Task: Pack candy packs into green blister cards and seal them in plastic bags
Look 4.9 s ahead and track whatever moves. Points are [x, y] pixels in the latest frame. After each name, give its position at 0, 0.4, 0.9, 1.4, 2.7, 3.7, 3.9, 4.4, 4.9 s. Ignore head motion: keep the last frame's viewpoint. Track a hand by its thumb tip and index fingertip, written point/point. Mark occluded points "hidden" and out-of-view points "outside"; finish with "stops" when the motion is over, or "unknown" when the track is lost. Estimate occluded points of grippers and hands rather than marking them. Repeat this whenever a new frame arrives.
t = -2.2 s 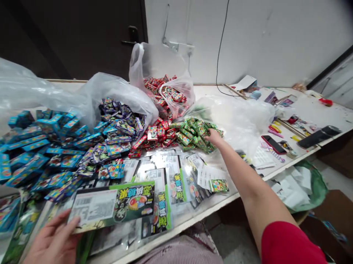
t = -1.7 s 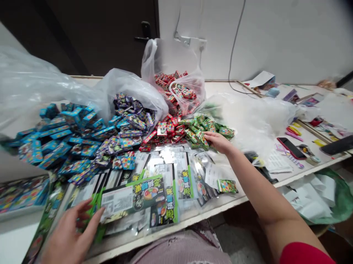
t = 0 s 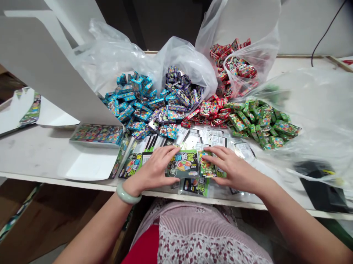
green printed card in clear plastic bag: [178, 164] [180, 170] [182, 166] [182, 161] [164, 160] [170, 161] [172, 162] [173, 165] [167, 163]
green candy pack: [207, 164] [210, 173] [205, 163] hidden hidden hidden hidden hidden hidden
red candy pack: hidden hidden hidden hidden [211, 137] [207, 146] [200, 161] [197, 160] [183, 156]
left hand: [178, 179]/[182, 149] [178, 186]/[184, 156] [180, 182]/[185, 153] [179, 175]/[180, 147] [166, 170]/[162, 145] [169, 173]/[169, 147] [171, 175]/[171, 148] [172, 181]/[173, 152] [171, 177]/[167, 148]
right hand: [215, 175]/[201, 159] [217, 181]/[200, 163] [210, 175]/[197, 156] [200, 175]/[199, 142] [217, 139]/[216, 135] [209, 159]/[204, 139] [205, 172]/[191, 153] [204, 170]/[189, 157] [187, 168]/[178, 153]

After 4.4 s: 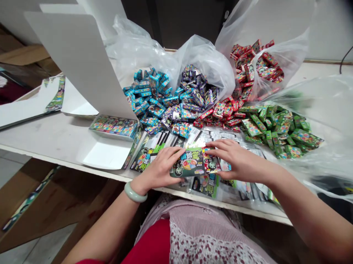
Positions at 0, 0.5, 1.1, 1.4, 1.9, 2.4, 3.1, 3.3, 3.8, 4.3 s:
green printed card in clear plastic bag: [185, 163] [180, 160] [160, 153] [165, 152] [171, 155] [177, 158] [176, 162] [178, 162] [163, 160] [155, 158]
red candy pack: [211, 161] [197, 155] hidden hidden hidden hidden hidden hidden hidden hidden
purple candy pack: hidden hidden [191, 100] [200, 124] [211, 153] [214, 149] [200, 158] [196, 157] hidden hidden
left hand: [183, 178]/[187, 150] [182, 174]/[182, 146] [163, 165]/[157, 140] [166, 164]/[162, 138] [173, 168]/[171, 143] [176, 173]/[177, 145] [177, 179]/[179, 150] [178, 177]/[178, 149] [167, 175]/[164, 148] [159, 171]/[152, 145]
right hand: [218, 172]/[203, 156] [200, 168]/[193, 151] [190, 104]/[188, 102] [203, 124]/[203, 124] [222, 155]/[212, 155] [214, 161]/[211, 140] [204, 171]/[193, 152] [198, 176]/[190, 144] [189, 137]/[187, 130] [190, 134]/[189, 132]

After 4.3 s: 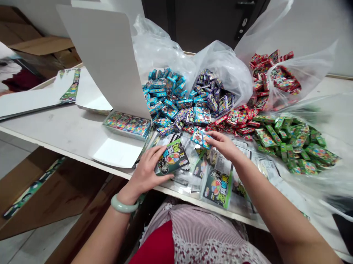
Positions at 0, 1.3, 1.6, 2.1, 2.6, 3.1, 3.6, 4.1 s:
green printed card in clear plastic bag: [170, 159] [191, 170] [192, 167] [199, 166] [206, 189] [210, 196] stops
blue candy pack: [201, 138] [219, 167] [216, 164] [213, 159] [206, 162] [212, 169] [212, 170] [212, 173]
left hand: [172, 173]/[168, 146] [189, 186]/[193, 156] [192, 187]/[195, 155] [202, 185]/[197, 152] [199, 181]/[191, 158] [202, 169]/[202, 170] [209, 168]/[206, 168] [209, 171]/[204, 173]
right hand: [205, 138]/[203, 136] [226, 180]/[212, 161] [219, 180]/[207, 154] [215, 166]/[212, 153] [220, 173]/[228, 160] [226, 172]/[223, 172] [217, 170]/[218, 169] [218, 173]/[220, 176]

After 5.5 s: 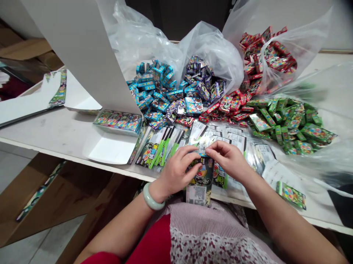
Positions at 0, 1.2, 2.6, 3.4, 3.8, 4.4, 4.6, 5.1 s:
left hand: [199, 166]/[201, 159] [200, 163]/[201, 157] [203, 163]/[202, 162] [193, 160]/[192, 159] [191, 155]/[191, 153] [195, 159]/[197, 161] [192, 162]/[193, 160] [193, 163]/[196, 161]
right hand: [206, 151]/[207, 155] [206, 150]/[207, 154] [205, 154]/[211, 157] [208, 160]/[203, 156] [206, 161]/[200, 158] [208, 161]/[203, 160] [207, 161]/[201, 160] [211, 165]/[207, 165]

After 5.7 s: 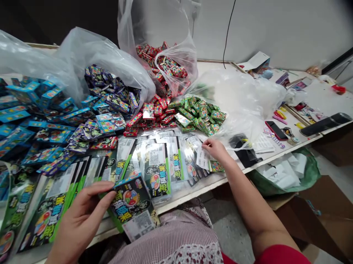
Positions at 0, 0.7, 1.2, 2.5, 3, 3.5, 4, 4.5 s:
green printed card in clear plastic bag: [134, 209] [130, 219] [125, 219] outside outside hidden hidden hidden
white sticker sheet: [205, 158] [205, 158] [205, 158] [205, 158] [205, 158] [208, 157] [206, 146] [198, 153]
left hand: [113, 192]/[113, 188] [124, 194]/[122, 192] [113, 191]/[118, 192] outside [1, 188]/outside [198, 158]/[201, 154] [199, 145]/[201, 142] [190, 152]/[188, 148]
right hand: [203, 146]/[203, 148] [139, 180]/[141, 185] [124, 182]/[126, 185] [126, 209]/[130, 207] [154, 196]/[151, 195] [220, 162]/[218, 160] [219, 165]/[217, 161] [210, 152]/[207, 149]

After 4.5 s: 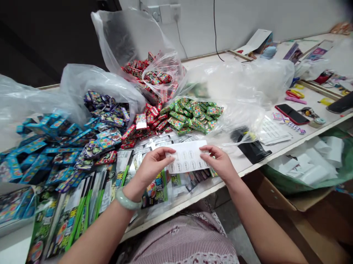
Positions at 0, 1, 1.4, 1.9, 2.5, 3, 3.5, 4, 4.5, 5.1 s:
white sticker sheet: [188, 157] [178, 187] [177, 194] [175, 194] [171, 197] [170, 198] [174, 194] [178, 188] [177, 176] [200, 177]
green candy pack: hidden hidden hidden hidden hidden hidden hidden hidden [216, 167] [194, 170]
left hand: [176, 158]/[176, 153] [164, 162]/[165, 163] [166, 165]/[161, 170] [163, 167]/[163, 170] [161, 168]/[159, 173] [167, 173]/[167, 177] [169, 176]/[168, 174] [171, 172]/[168, 171] [172, 161]/[167, 159] [196, 162]/[192, 155]
right hand: [200, 153]/[199, 150] [197, 160]/[198, 161] [196, 163]/[200, 169] [194, 164]/[199, 170] [184, 171]/[190, 175] [180, 179]/[180, 172] [179, 176]/[181, 176] [179, 171]/[176, 163] [221, 175]/[214, 163] [203, 176]/[193, 161]

